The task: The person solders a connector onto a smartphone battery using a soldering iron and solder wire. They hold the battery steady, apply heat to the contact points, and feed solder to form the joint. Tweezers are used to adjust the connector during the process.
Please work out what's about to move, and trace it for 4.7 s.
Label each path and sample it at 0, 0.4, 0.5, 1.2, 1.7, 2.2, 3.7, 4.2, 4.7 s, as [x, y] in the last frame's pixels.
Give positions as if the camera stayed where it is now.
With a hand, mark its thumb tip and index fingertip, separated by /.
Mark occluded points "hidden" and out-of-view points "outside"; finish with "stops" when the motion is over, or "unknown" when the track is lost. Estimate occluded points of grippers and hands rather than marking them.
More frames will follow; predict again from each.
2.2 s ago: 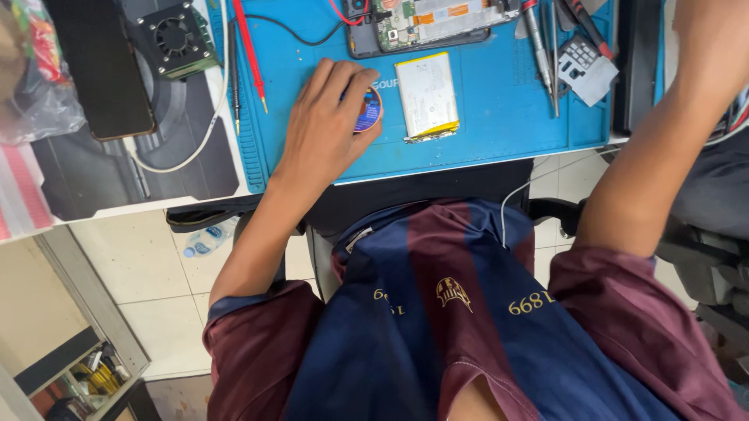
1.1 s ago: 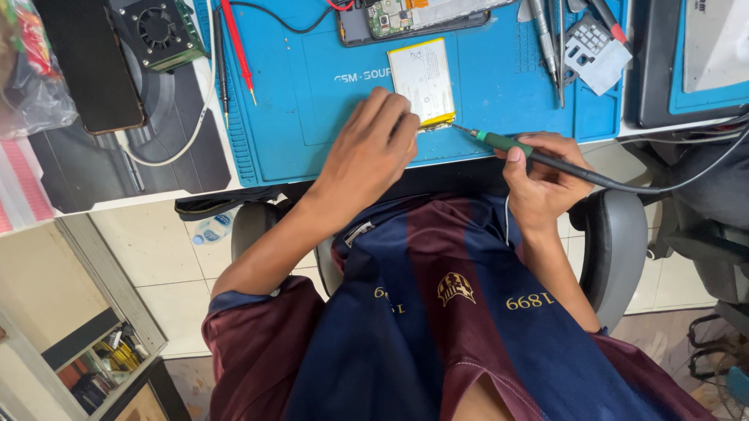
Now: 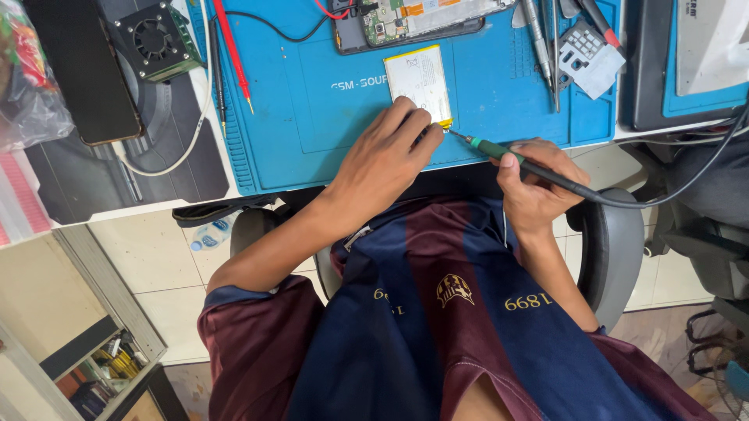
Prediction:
blue-labelled solder wire spool: hidden hidden hidden hidden hidden [418, 142] [361, 130] stops
left hand: [419, 154]/[434, 130] [424, 146]/[442, 111] [425, 143]/[441, 110] [426, 152]/[441, 112] [428, 154]/[441, 113] [428, 147]/[439, 114] [546, 66]/[548, 58] [569, 33]/[578, 27] unknown

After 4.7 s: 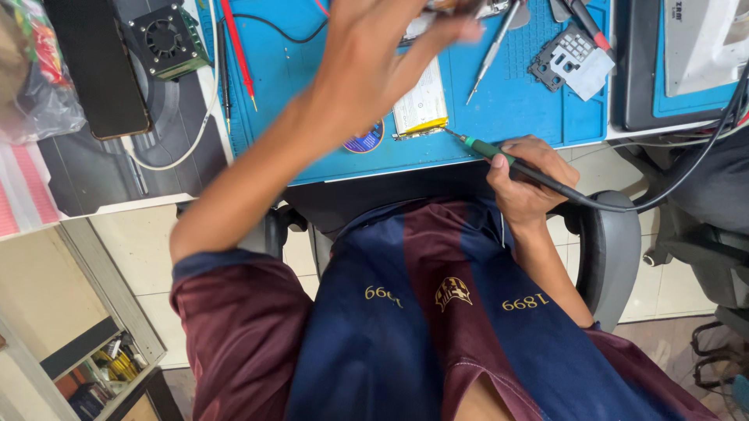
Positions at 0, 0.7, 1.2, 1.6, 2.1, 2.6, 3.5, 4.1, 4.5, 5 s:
metal tweezers: hidden [387, 132] [396, 131] [398, 129] [397, 126] [400, 125] stops

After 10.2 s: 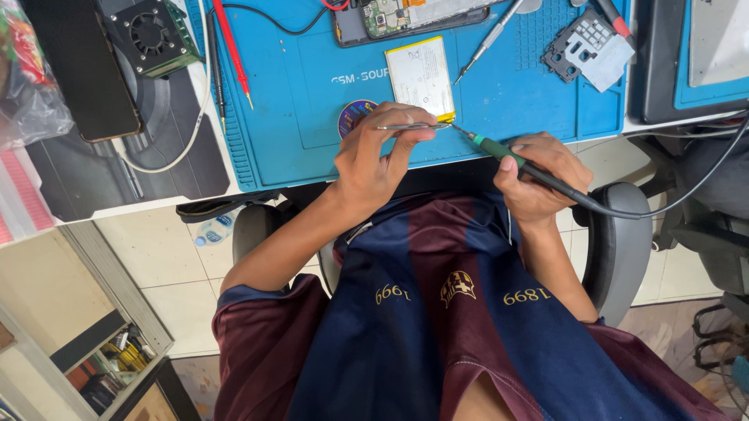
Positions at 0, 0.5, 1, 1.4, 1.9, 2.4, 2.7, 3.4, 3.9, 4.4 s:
green-handled soldering iron: [522, 163] [527, 162] [537, 158] stops
metal tweezers: [411, 126] [411, 125] [409, 124] [384, 121] [329, 77] [368, 83] [357, 87] [365, 87] stops
left hand: [430, 126]/[412, 116] [428, 126]/[412, 116] [426, 127]/[411, 117] [400, 116]/[381, 108] [339, 77]/[312, 62] [386, 88]/[367, 81] [378, 90]/[359, 80] [380, 90]/[361, 83] stops
right hand: [502, 153]/[520, 149] [508, 153]/[527, 150] [523, 154]/[538, 144] stops

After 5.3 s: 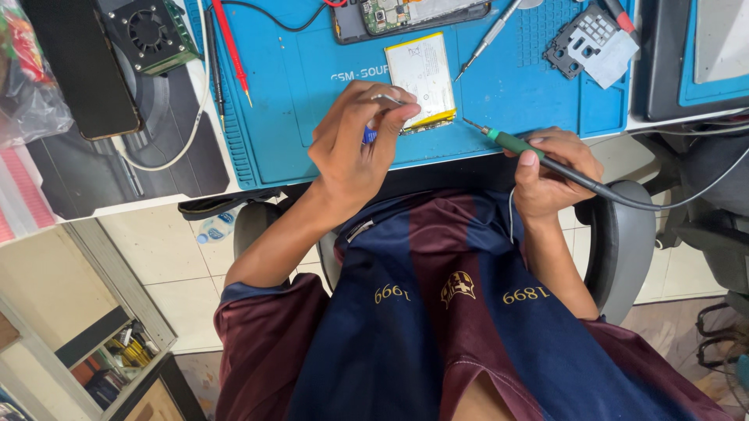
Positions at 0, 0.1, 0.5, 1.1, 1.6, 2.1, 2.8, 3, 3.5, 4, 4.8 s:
green-handled soldering iron: [538, 156] [538, 156] [537, 157] [533, 158] [527, 164] [524, 164] [520, 162] [521, 161] [520, 161] [520, 161] [526, 161]
blue-labelled solder wire spool: [365, 126] [366, 127] [382, 120] [388, 106] stops
metal tweezers: [391, 99] [388, 103] [415, 109] [448, 115] [442, 122] [428, 143] [430, 146] [430, 145] [434, 146] [439, 148] [440, 148]
left hand: [412, 105]/[396, 102] [413, 107]/[395, 103] [438, 112]/[414, 110] [454, 127]/[457, 108] [456, 126]/[441, 115] [449, 138]/[425, 131] [452, 138]/[428, 131] [452, 138]/[428, 131] [455, 139]/[431, 130] [457, 141]/[435, 129] [458, 139]/[437, 129]
right hand: [525, 150]/[539, 141] [525, 150]/[539, 141] [524, 149]/[538, 143] [518, 151]/[534, 145] [510, 156]/[529, 150] [507, 155]/[527, 150] [500, 151]/[520, 146] [500, 150]/[519, 146] [500, 149]/[518, 147] [500, 150]/[519, 147] [509, 153]/[528, 149]

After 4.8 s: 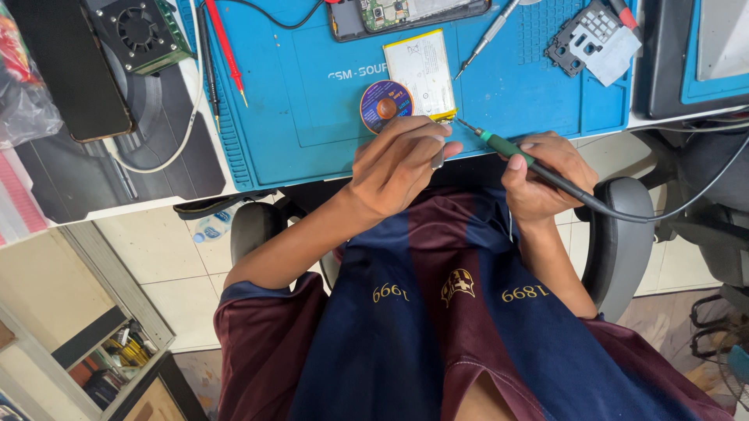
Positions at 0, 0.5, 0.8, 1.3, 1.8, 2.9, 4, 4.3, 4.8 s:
metal tweezers: [440, 152] [441, 153] [438, 154] [437, 154] [442, 154] [450, 153] [457, 140] [460, 137] [463, 135]
left hand: [458, 141]/[437, 134] [457, 142]/[437, 135] [458, 142]/[435, 135] [456, 143]/[434, 136] [461, 143]/[438, 133] [463, 138]/[443, 133] [469, 131]/[456, 127] [466, 131]/[460, 122] [457, 130]/[466, 119]

